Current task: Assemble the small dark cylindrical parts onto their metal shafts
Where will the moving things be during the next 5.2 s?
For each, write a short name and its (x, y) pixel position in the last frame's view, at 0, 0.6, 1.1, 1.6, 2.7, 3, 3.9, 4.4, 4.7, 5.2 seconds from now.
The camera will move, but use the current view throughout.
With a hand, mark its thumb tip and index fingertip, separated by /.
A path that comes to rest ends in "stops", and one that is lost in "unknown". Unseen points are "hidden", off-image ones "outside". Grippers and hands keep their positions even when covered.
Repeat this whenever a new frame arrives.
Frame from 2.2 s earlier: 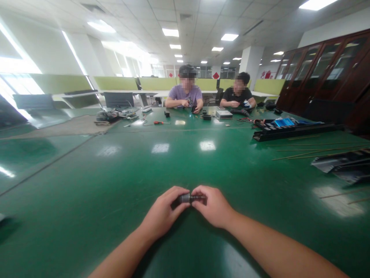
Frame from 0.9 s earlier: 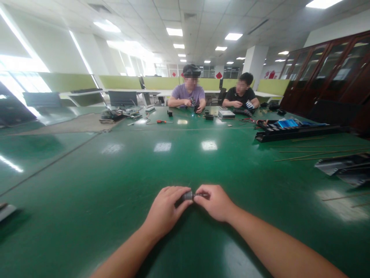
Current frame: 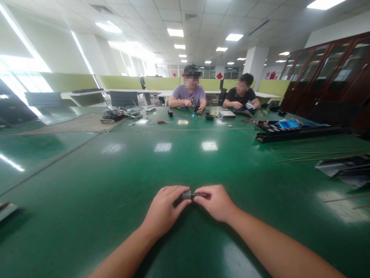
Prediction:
small dark coil spring: (200, 195) (200, 194) (200, 193) (200, 193) (200, 191) (200, 191) (202, 190) (203, 189) stops
right hand: (195, 198)/(192, 197) (194, 197)/(193, 196) (195, 197)/(194, 195) (195, 197)/(194, 194) (195, 195)/(195, 193) (195, 195)/(195, 193) (197, 194)/(196, 192) (199, 193)/(198, 192) stops

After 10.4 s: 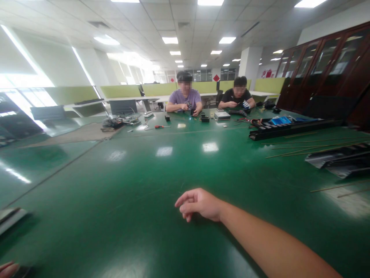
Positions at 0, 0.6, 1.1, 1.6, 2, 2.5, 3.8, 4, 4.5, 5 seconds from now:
metal shaft with dark cylindrical body: hidden hidden (137, 185) (174, 194) (178, 198) stops
small dark coil spring: hidden hidden (138, 181) (181, 192) (189, 197) (190, 196) stops
right hand: (179, 212)/(176, 208) (178, 213)/(176, 209) (183, 201)/(183, 194) (190, 200)/(189, 180) (191, 203)/(187, 188) (190, 202)/(187, 195) (187, 202)/(185, 200) stops

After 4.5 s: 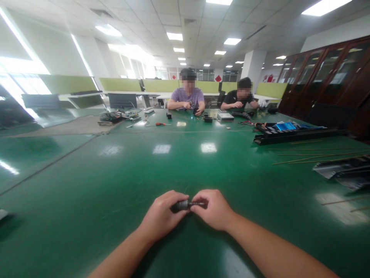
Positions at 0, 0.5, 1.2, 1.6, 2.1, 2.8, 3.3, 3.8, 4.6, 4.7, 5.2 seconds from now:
metal shaft with dark cylindrical body: (183, 205) (183, 204) (181, 203) (180, 202) (179, 201) (178, 199) (178, 199) (174, 196) (133, 198) (98, 213) hidden
small dark coil spring: (198, 203) (198, 203) (198, 201) (199, 200) (199, 200) (200, 199) (200, 199) (201, 198) (196, 189) stops
left hand: (187, 209)/(189, 200) (186, 208)/(188, 199) (183, 206)/(186, 198) (181, 205)/(184, 197) (180, 204)/(183, 195) (179, 204)/(182, 195) (178, 203)/(182, 195) (177, 200)/(177, 190) (141, 207)/(138, 194) (124, 216)/(118, 205) unknown
right hand: (193, 208)/(192, 206) (193, 208)/(192, 206) (194, 206)/(193, 205) (195, 205)/(194, 204) (196, 204)/(195, 203) (196, 203)/(196, 202) (196, 203)/(196, 202) (196, 203)/(197, 202) (194, 194)/(191, 191) stops

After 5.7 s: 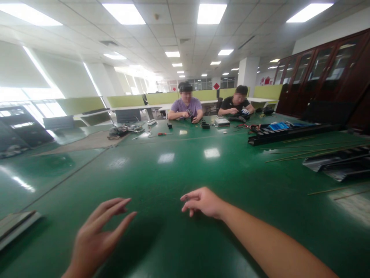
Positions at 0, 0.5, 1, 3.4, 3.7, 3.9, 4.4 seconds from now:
metal shaft with dark cylindrical body: hidden hidden hidden hidden hidden (170, 172) (188, 193)
small dark coil spring: hidden hidden hidden hidden hidden (170, 167) (193, 190)
left hand: (143, 214)/(143, 198) (188, 203)/(190, 202) (212, 194)/(209, 198) unknown
right hand: (185, 205)/(181, 200) (182, 213)/(179, 210) (184, 246)/(183, 243) (201, 178)/(193, 190) (202, 176)/(196, 187) (198, 182)/(196, 184) (195, 203)/(191, 187)

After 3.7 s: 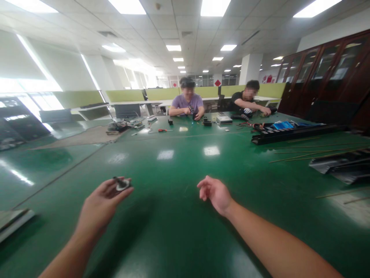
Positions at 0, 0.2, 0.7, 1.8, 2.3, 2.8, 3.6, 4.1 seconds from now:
metal shaft with dark cylindrical body: hidden (172, 170) (190, 193) (185, 191) (188, 191) stops
small dark coil spring: hidden (172, 166) (196, 190) hidden (194, 188) (196, 188) (198, 192) (200, 192)
right hand: (206, 176)/(199, 187) (201, 182)/(199, 183) (197, 203)/(193, 187) (195, 205)/(191, 189) (198, 201)/(197, 183) (198, 201)/(196, 186) (196, 198)/(194, 192) (195, 196)/(195, 193)

